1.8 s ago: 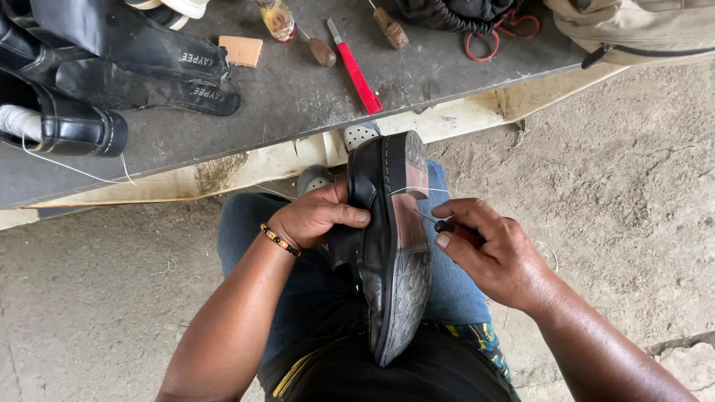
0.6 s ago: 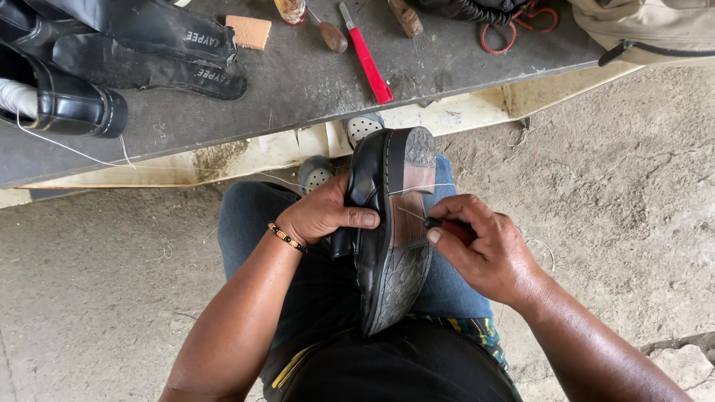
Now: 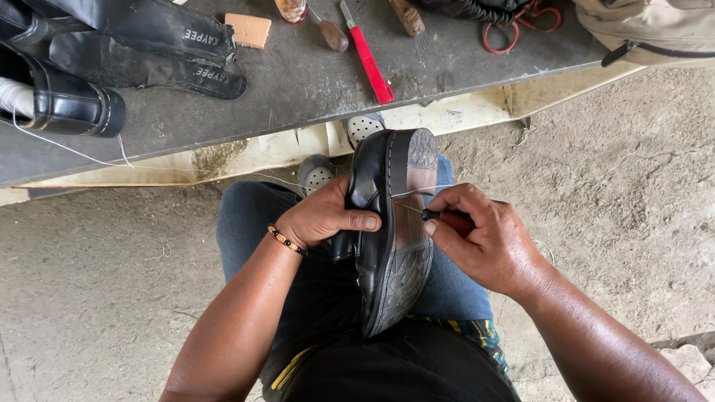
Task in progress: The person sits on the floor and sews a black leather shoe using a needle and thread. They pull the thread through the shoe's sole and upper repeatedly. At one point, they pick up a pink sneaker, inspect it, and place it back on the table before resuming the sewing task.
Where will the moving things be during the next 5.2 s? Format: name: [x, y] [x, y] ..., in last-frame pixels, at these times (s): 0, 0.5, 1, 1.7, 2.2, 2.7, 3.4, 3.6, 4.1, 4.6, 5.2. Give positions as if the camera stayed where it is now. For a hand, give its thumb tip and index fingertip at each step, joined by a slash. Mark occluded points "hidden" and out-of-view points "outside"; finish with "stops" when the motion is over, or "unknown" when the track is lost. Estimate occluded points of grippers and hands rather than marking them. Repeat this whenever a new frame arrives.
black leather dress shoe: [390, 230] [401, 227] [418, 229] [416, 218] [411, 216] [409, 217] [415, 233] [418, 234] [420, 233] [422, 237] [415, 234]
stitching awl with dark red handle: [439, 218] [467, 216] [487, 214] [470, 214] [462, 213] [453, 210] [479, 191] [477, 190] [477, 192] [500, 195] [481, 208]
white sewing thread: [425, 188] [425, 188] [425, 188] [425, 188] [425, 188] [425, 188] [372, 178] [376, 170] [327, 174] [288, 178] [470, 191]
left hand: [385, 230]/[388, 200] [408, 233]/[413, 195] [433, 238]/[436, 197] [432, 230]/[432, 193] [432, 228]/[431, 191] [431, 230]/[431, 188] [354, 190]/[355, 190] [350, 171]/[363, 179] [426, 208]/[433, 200] [421, 209]/[428, 203] [381, 179]/[374, 186]
right hand: [435, 234]/[438, 216] [465, 233]/[467, 212] [477, 228]/[479, 220] [465, 224]/[468, 214] [458, 223]/[462, 215] [445, 222]/[449, 210] [467, 203]/[469, 191] [467, 199]/[478, 200] [459, 202]/[479, 212] [457, 207]/[507, 207] [443, 232]/[464, 214]

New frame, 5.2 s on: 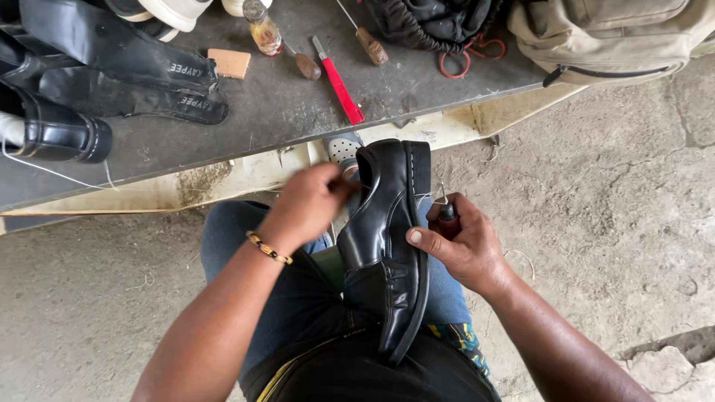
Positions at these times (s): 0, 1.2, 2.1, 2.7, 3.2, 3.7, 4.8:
stitching awl with dark red handle: [448, 216] [455, 221] [450, 212] [470, 234] [490, 258] [442, 225] [452, 244]
white sewing thread: [438, 201] [429, 202] [425, 207] [529, 201] [472, 219] [430, 212] [415, 204]
left hand: [355, 193]/[350, 200] [389, 209]/[382, 217] [387, 209]/[380, 220] [378, 212]/[388, 204] [309, 195]/[307, 189] [361, 210]/[346, 209] [371, 237]/[377, 215]
right hand: [414, 239]/[434, 223] [448, 225]/[445, 209] [445, 220]/[442, 204] [475, 234]/[472, 216] [508, 232]/[503, 262] [403, 233]/[431, 236] [452, 255]/[435, 227]

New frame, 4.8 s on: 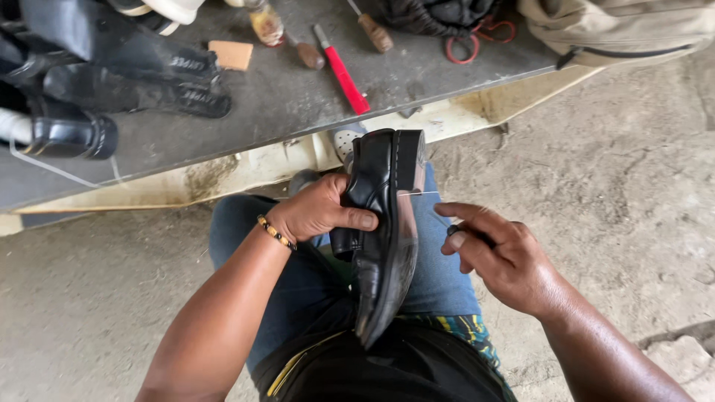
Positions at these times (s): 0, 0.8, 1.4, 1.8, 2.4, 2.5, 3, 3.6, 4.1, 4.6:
black leather dress shoe: [387, 232] [378, 231] [386, 226] [399, 224] [397, 220] [396, 220] [393, 221] [399, 223] [392, 229] [392, 231]
stitching awl with dark red handle: [460, 233] [426, 225] [448, 221] [456, 218] [447, 216] [445, 215] [445, 215] [435, 218] [435, 192] [432, 193]
white sewing thread: [422, 193] [306, 177] [306, 177] [306, 177] [306, 177] [306, 177] [306, 177] [306, 177] [306, 177] [349, 173]
left hand: [378, 228]/[383, 205] [366, 236]/[372, 212] [390, 243]/[398, 202] [412, 245]/[417, 205] [414, 236]/[414, 199] [414, 236]/[413, 199] [411, 235]/[410, 199] [419, 240]/[416, 202] [369, 189]/[376, 197] [319, 176]/[326, 180]
right hand: [460, 244]/[442, 216] [422, 240]/[426, 223] [452, 233]/[452, 217] [454, 226]/[461, 223] [449, 226]/[455, 223] [449, 225]/[455, 220] [445, 226]/[449, 223] [429, 227]/[437, 220] [436, 205]/[437, 192] [431, 207]/[436, 201]

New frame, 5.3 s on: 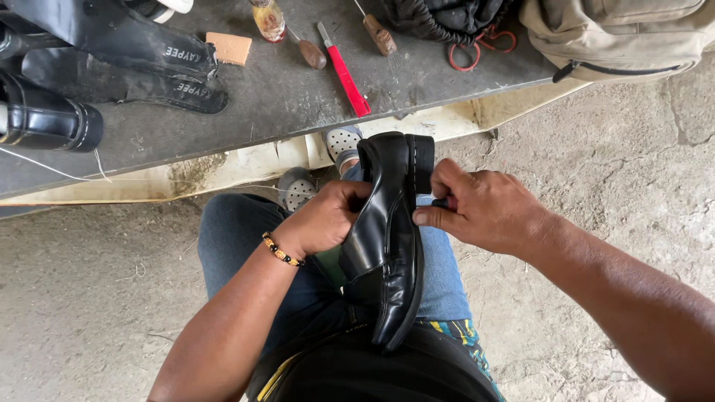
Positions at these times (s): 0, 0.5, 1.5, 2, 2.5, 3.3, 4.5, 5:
stitching awl with dark red handle: [441, 203] [483, 238] [446, 240] [433, 229] [444, 209] [586, 242] [450, 218] [438, 223]
white sewing thread: [268, 188] [426, 197] [423, 196] [424, 206] [419, 197] [491, 202] [425, 189] [464, 195]
left hand: [390, 226]/[394, 216] [389, 231]/[391, 196] [387, 205]/[392, 190] [389, 204]/[385, 203] [353, 185]/[357, 187] [378, 209]/[387, 194] [386, 216]/[390, 206] [369, 189]/[375, 213]
right hand: [417, 222]/[444, 200] [493, 213]/[473, 210] [443, 255]/[435, 257] [401, 251]/[414, 225] [437, 217]/[434, 202] [488, 235]/[472, 220] [440, 208]/[436, 218] [397, 230]/[426, 230]

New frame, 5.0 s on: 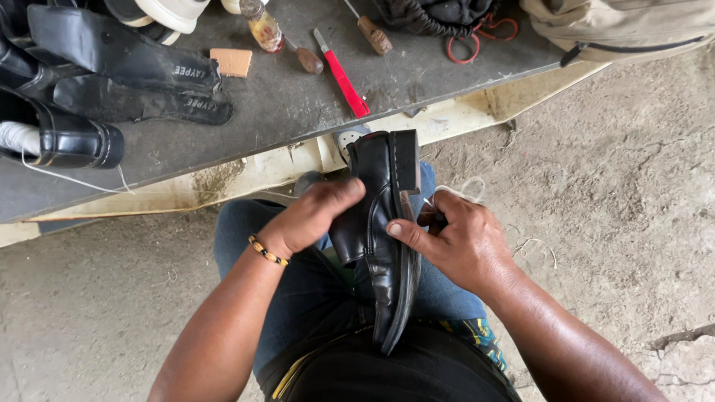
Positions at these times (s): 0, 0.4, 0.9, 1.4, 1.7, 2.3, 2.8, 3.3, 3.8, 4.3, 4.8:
black leather dress shoe: [382, 234] [381, 234] [395, 233] [384, 238] [379, 233] [386, 232] [406, 231] [402, 220] [399, 221] [397, 234] [395, 237]
stitching awl with dark red handle: [437, 220] [431, 219] [457, 237] [461, 243] [432, 235] [442, 236] [458, 226] [446, 221] [435, 217] [433, 206] [437, 207]
white sewing thread: [460, 190] [421, 203] [464, 211] [277, 191] [277, 191] [277, 191] [277, 191] [277, 191] [277, 191] [277, 191] [272, 198]
left hand: [365, 189]/[375, 213] [344, 198]/[327, 210] [359, 234]/[368, 209] [389, 249]/[385, 235] [398, 246]/[397, 222] [397, 252]/[401, 222] [417, 258]/[422, 211] [419, 249]/[416, 214] [414, 247]/[413, 207] [371, 204]/[385, 220] [365, 201]/[373, 201]
right hand: [394, 229]/[426, 227] [394, 230]/[424, 237] [438, 228]/[437, 227] [461, 260]/[444, 237] [427, 244]/[417, 224] [436, 242]/[417, 229] [448, 229]/[431, 224] [439, 227]/[420, 221] [428, 228]/[421, 226] [425, 216]/[429, 212] [431, 220]/[438, 229]

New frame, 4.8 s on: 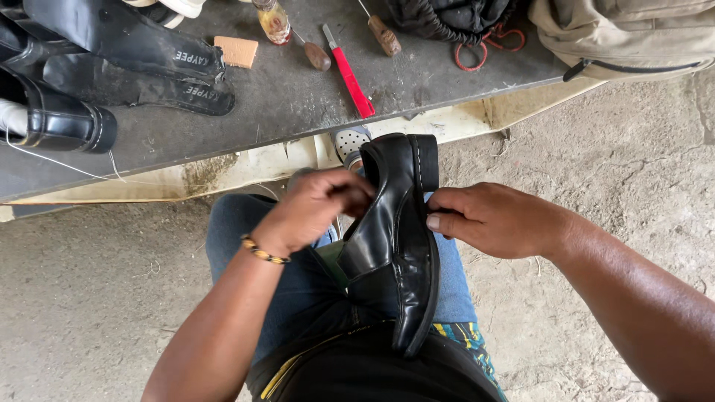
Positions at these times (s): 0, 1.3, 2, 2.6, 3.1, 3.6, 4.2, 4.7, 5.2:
stitching awl with dark red handle: [440, 211] [446, 226] [462, 222] [466, 226] [486, 245] [511, 267] [441, 232] [489, 263] [446, 246]
white sewing thread: [268, 192] [427, 207] [427, 215] [430, 214] [461, 200] [441, 216] [436, 220] [434, 208] [424, 209]
left hand: [368, 202]/[376, 201] [340, 190]/[343, 176] [356, 190]/[372, 193] [362, 192]/[359, 206] [347, 193]/[342, 226] [344, 203]/[351, 203] [352, 199]/[332, 212] [371, 194]/[389, 202] [383, 257]/[389, 237]
right hand: [434, 224]/[439, 233] [423, 245]/[428, 236] [453, 231]/[448, 217] [473, 236]/[461, 228] [504, 231]/[504, 205] [499, 242]/[485, 234] [413, 240]/[435, 241] [491, 236]/[470, 218] [442, 263]/[439, 239]

